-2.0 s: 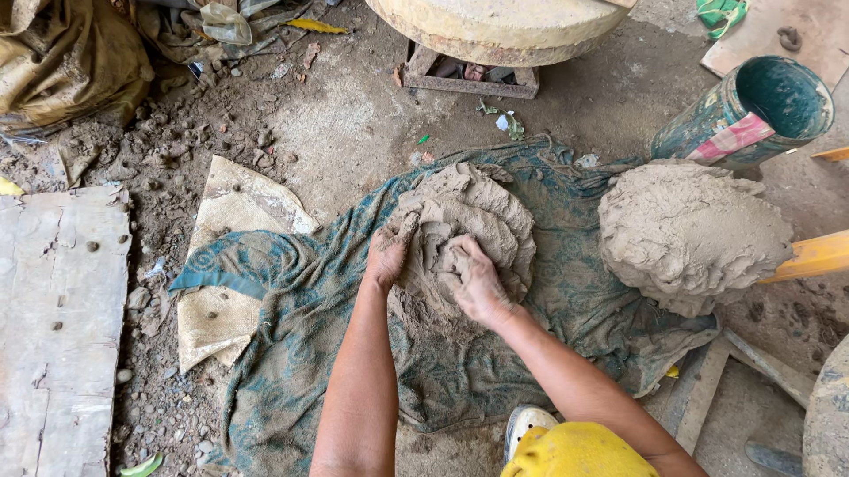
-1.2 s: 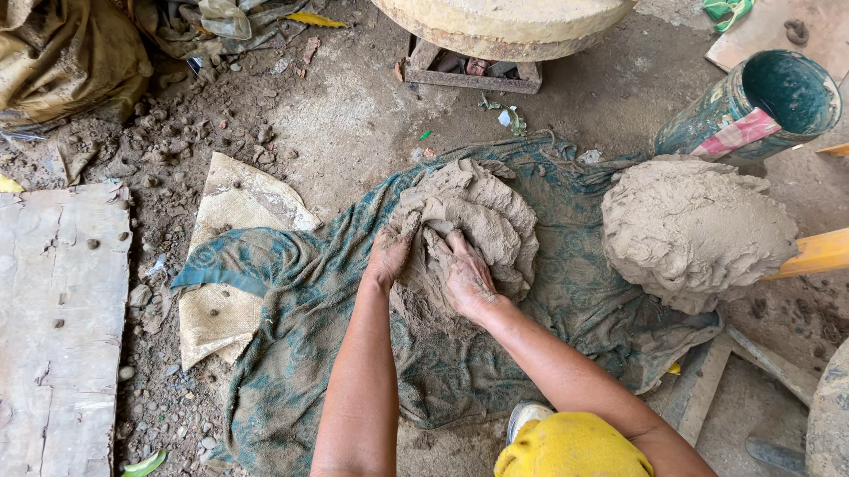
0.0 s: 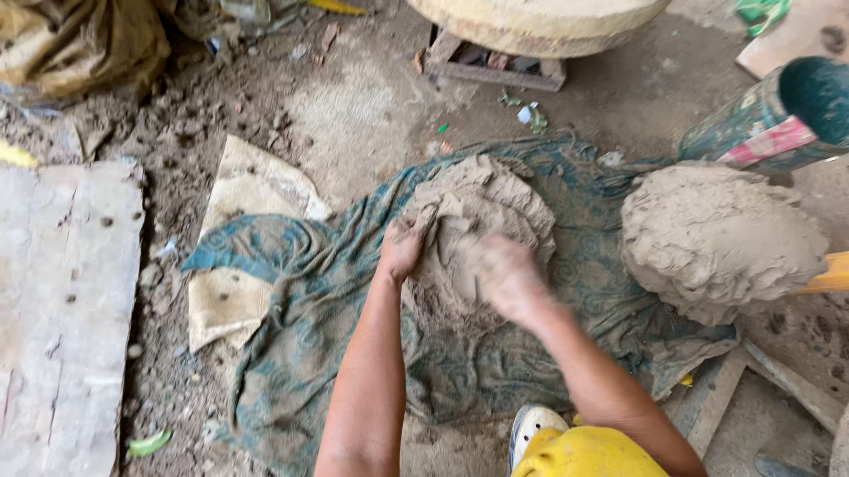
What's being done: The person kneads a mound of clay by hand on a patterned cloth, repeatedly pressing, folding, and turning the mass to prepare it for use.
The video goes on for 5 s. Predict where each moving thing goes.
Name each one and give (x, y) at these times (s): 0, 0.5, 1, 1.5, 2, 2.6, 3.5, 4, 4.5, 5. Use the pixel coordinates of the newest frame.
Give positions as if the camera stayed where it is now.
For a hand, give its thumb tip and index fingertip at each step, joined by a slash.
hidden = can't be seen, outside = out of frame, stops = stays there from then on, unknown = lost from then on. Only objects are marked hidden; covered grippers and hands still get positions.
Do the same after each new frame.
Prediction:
lump of gray clay: (458, 236) (465, 236) (467, 220) (456, 273) (445, 228) (443, 238) (447, 254) (521, 281) (479, 275) (473, 282)
left hand: (429, 212)/(433, 204) (426, 217)/(428, 210) (438, 225)/(439, 211) (450, 315)/(431, 264) (434, 249)/(418, 212) (484, 321)/(420, 297) (432, 276)/(397, 261) (486, 279)/(505, 249) (473, 269)/(427, 235) (452, 308)/(438, 256)
right hand: (472, 253)/(465, 257) (475, 278)/(497, 158) (463, 224)/(470, 198) (476, 293)/(462, 262) (482, 224)/(461, 207) (470, 250)/(464, 215) (483, 238)/(468, 213) (548, 307)/(563, 268) (507, 266)/(532, 234) (477, 315)/(503, 262)

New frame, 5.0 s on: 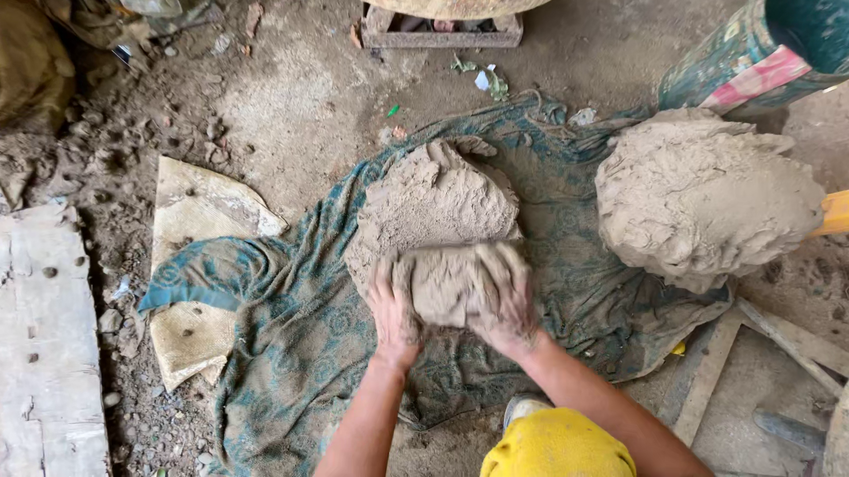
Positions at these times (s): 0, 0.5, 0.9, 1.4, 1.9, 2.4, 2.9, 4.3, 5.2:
lump of gray clay: (446, 282) (429, 227) (446, 302) (424, 216) (445, 297) (427, 224) (436, 292) (454, 279) (433, 244)
left hand: (429, 309)/(404, 259) (425, 263)/(379, 211) (424, 339)/(410, 275) (407, 235)/(389, 204) (431, 328)/(409, 272) (398, 240)/(396, 210) (431, 328)/(399, 257) (402, 294)/(417, 259) (406, 272)/(331, 223)
right hand: (453, 317)/(473, 261) (467, 257)/(469, 194) (466, 332)/(472, 280) (461, 238)/(468, 192) (458, 335)/(459, 271) (466, 242)/(460, 205) (454, 327)/(452, 267) (468, 303)/(468, 248) (522, 256)/(532, 208)

